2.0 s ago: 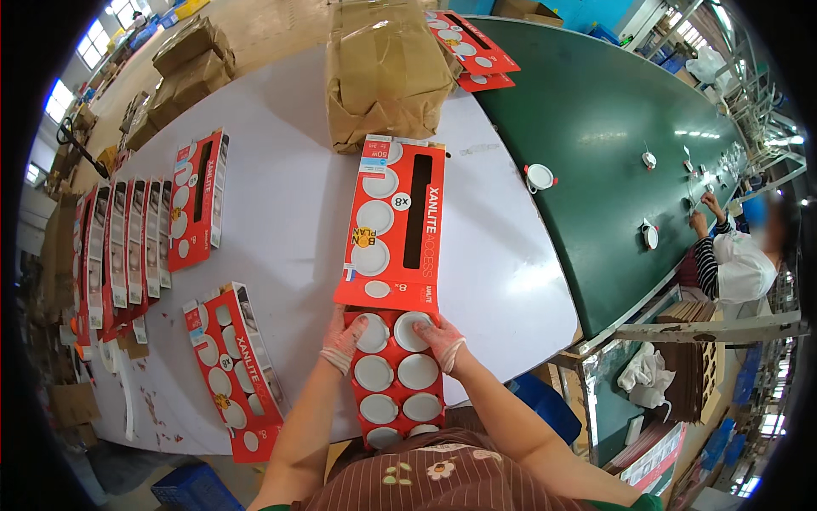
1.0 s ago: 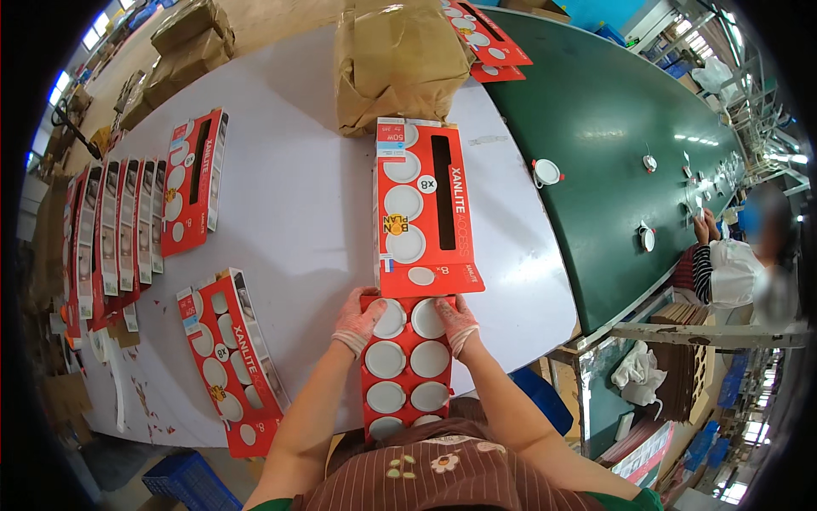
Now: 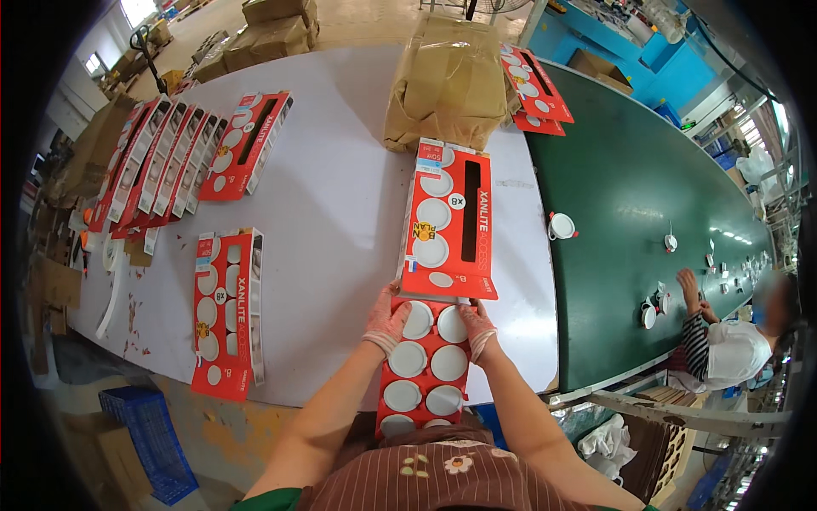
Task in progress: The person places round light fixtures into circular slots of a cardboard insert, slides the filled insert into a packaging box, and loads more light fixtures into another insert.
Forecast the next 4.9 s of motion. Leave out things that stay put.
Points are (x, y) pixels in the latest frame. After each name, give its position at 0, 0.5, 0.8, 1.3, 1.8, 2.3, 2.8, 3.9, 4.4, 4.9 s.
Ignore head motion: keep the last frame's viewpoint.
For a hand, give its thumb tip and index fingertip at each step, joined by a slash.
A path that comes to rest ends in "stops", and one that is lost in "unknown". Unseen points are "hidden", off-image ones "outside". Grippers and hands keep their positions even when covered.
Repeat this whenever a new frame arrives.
red cardboard insert filled with round lights: (426, 364) (437, 359) (439, 349) (446, 342) (441, 350) (437, 345) (442, 330) stops
round white light fixture with red clips: (438, 425) (451, 418) (452, 410) (462, 402) (453, 402) (452, 400) (456, 382) stops
left hand: (407, 306)/(398, 282) (413, 305)/(400, 281) (419, 292)/(408, 279) (429, 287)/(408, 279) (427, 283)/(409, 282) (416, 289)/(402, 288) (417, 282)/(409, 283) (407, 347)/(397, 332) (405, 362)/(390, 338) (409, 378)/(390, 363)
right hand: (461, 305)/(464, 295) (473, 301)/(470, 292) (472, 302)/(469, 285) (477, 303)/(484, 297) (479, 287)/(476, 288) (475, 296)/(471, 290) (487, 288)/(481, 281) (475, 318)/(473, 322) (484, 313)/(480, 306) (487, 305)/(504, 286)

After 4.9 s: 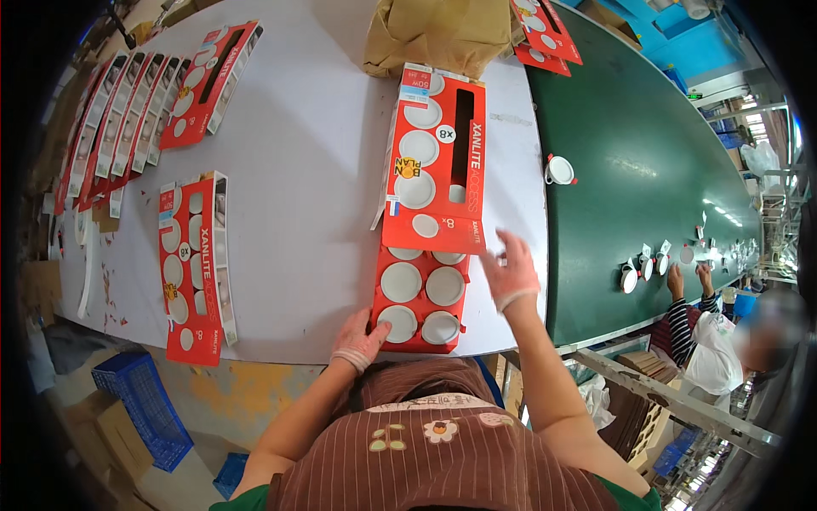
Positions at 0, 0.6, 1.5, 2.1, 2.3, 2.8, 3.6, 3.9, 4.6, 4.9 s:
red cardboard insert filled with round lights: (423, 275) (423, 278) (411, 282) (409, 282) (395, 289) (406, 286) stops
round white light fixture with red clips: (440, 328) (437, 330) (419, 328) (417, 329) (402, 333) (419, 333) (424, 336) (423, 337) (426, 341) (429, 341)
left hand: (389, 328)/(369, 311) (386, 325)/(365, 296) (405, 338)/(402, 325) (403, 336)/(400, 325) (394, 343)/(392, 329) (389, 343)/(387, 327) (408, 340)/(405, 334) (408, 344)/(403, 344) (411, 371)/(412, 365) (410, 371)/(400, 355)
right hand: (477, 254)/(495, 233) (448, 321)/(450, 316) (426, 320)/(429, 314) (421, 322)/(422, 317) (413, 324)/(411, 319) (431, 328)/(432, 320) (435, 328)/(438, 321) (433, 324)/(438, 320) (441, 335)/(437, 326) (446, 343)/(443, 334)

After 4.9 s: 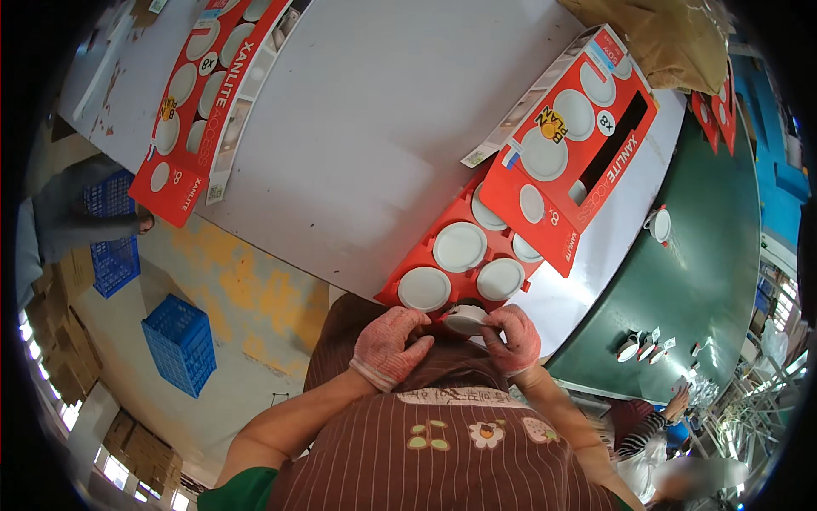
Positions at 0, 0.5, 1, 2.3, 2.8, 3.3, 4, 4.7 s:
round white light fixture with red clips: (467, 319) (467, 345) (470, 387) (479, 394) (464, 376) (477, 363) (482, 339) (478, 338)
left hand: (430, 344)/(428, 319) (460, 358)/(465, 324) (463, 392)/(461, 360) (460, 398)/(486, 386) (463, 391)/(453, 364) (464, 379)/(474, 340) (469, 362)/(467, 317) (462, 371)/(457, 313)
right hand: (484, 331)/(490, 322) (486, 360)/(496, 355) (486, 383)/(485, 376) (511, 341)/(506, 339) (471, 387)/(473, 362) (482, 364)/(487, 336) (481, 362)/(499, 318) (477, 361)/(488, 315)

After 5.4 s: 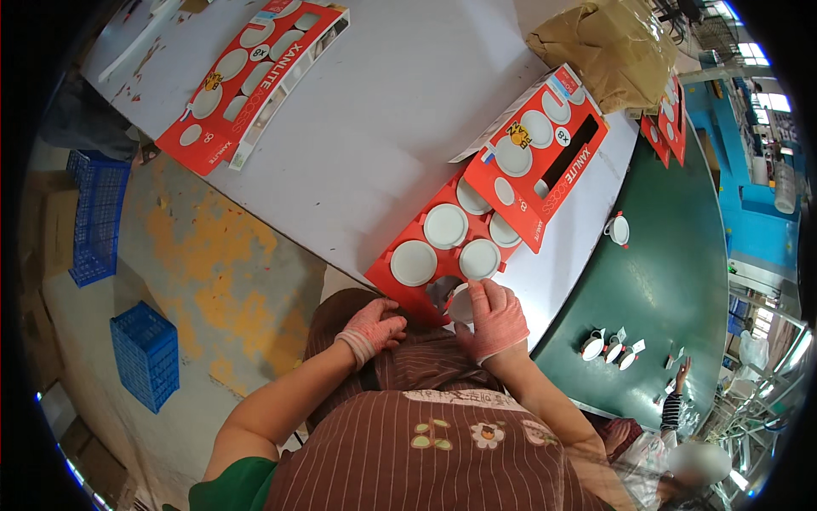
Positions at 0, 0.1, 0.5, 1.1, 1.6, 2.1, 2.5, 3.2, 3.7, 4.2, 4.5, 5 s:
red cardboard insert filled with round lights: (463, 238) (464, 238) (466, 236) (464, 237) (461, 237) (451, 236) (455, 234) (429, 238) (409, 246) (411, 245) (416, 249) (419, 261)
round white light fixture with red clips: (463, 304) (460, 302) (451, 293) (450, 295) (447, 294) (437, 292) (451, 292) (434, 306) (413, 314) stops
left hand: (404, 323)/(397, 311) (406, 317)/(401, 305) (403, 314)/(401, 303) (409, 314)/(409, 303) (412, 316)/(409, 303) (412, 319)/(411, 310) (441, 296)/(451, 273) (432, 295)/(434, 288) (413, 305)/(413, 299) (402, 296)/(401, 289) (418, 300)/(430, 282) (377, 280)/(375, 252)
right hand: (466, 323)/(472, 281) (463, 318)/(469, 279) (458, 304)/(458, 273) (460, 303)/(469, 273) (471, 290)/(472, 291) (461, 292)/(460, 293) (468, 302)/(467, 294) (453, 287)/(451, 274) (443, 284)/(441, 269) (433, 318)/(423, 312) (431, 317)/(430, 319) (426, 317)/(431, 320)

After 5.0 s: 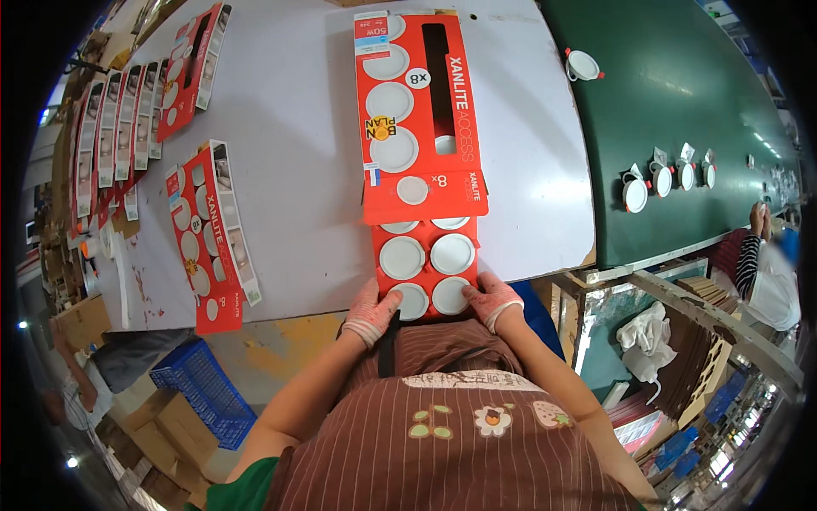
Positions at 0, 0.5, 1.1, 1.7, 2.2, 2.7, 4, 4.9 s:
red cardboard insert filled with round lights: (426, 249) (441, 196) (438, 196) (436, 197) (440, 193) (438, 191) hidden hidden
red Xanlite packaging box: (417, 111) (417, 111) (417, 111) (417, 111) (417, 111) (417, 111) (417, 111) (392, 119)
round white light fixture with red clips: (451, 295) (465, 252) (461, 251) (462, 254) (463, 244) (464, 208) hidden hidden
left hand: (398, 294)/(386, 273) (407, 246)/(389, 223) (395, 218)/(385, 209) (400, 218)/(393, 201) (404, 239)/(395, 221) (403, 182)/(391, 168) (395, 204)/(381, 194) (354, 226)/(362, 206)
right hand: (462, 289)/(474, 285) (474, 219)/(491, 218) (468, 218)/(492, 183) (432, 191)/(446, 154) (478, 203)/(485, 196) (478, 162)/(473, 151) (520, 119)/(510, 115) (464, 84)/(474, 87)

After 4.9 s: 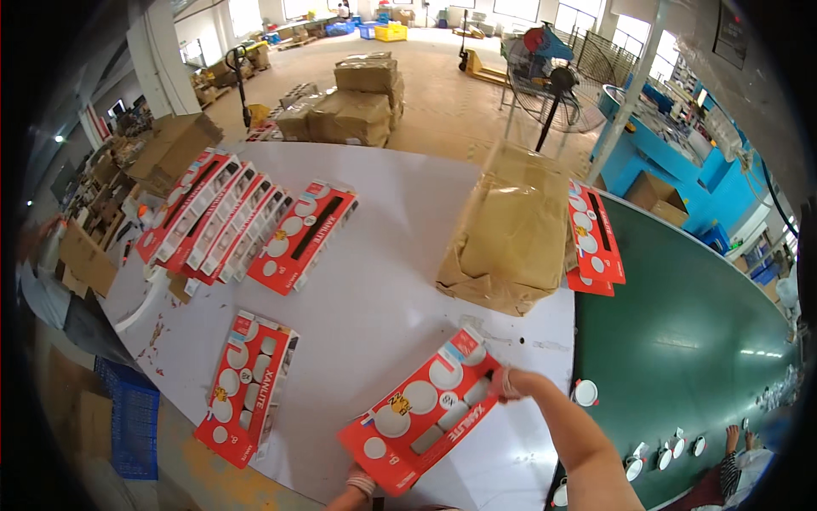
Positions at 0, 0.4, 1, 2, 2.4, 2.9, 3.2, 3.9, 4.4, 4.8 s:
red Xanlite packaging box: (426, 409) (404, 431) (394, 433) (418, 433) (419, 429) (412, 430) (381, 413) (236, 384) (247, 348) hidden
left hand: (356, 448)/(369, 437) (347, 457)/(347, 444) (328, 447)/(348, 440) (368, 464)/(365, 454) (375, 473)/(372, 462) (377, 471)/(381, 466) (338, 462)/(333, 447) (258, 433)/(267, 425) (246, 370)/(254, 369) (307, 321)/(311, 323)
right hand: (487, 394)/(493, 398) (473, 430)/(477, 422) (477, 405)/(486, 400) (398, 479)/(395, 465) (490, 398)/(505, 384) (482, 407)/(493, 397) (459, 401)/(467, 394) (262, 344)/(264, 334) (458, 479)/(462, 469) outside

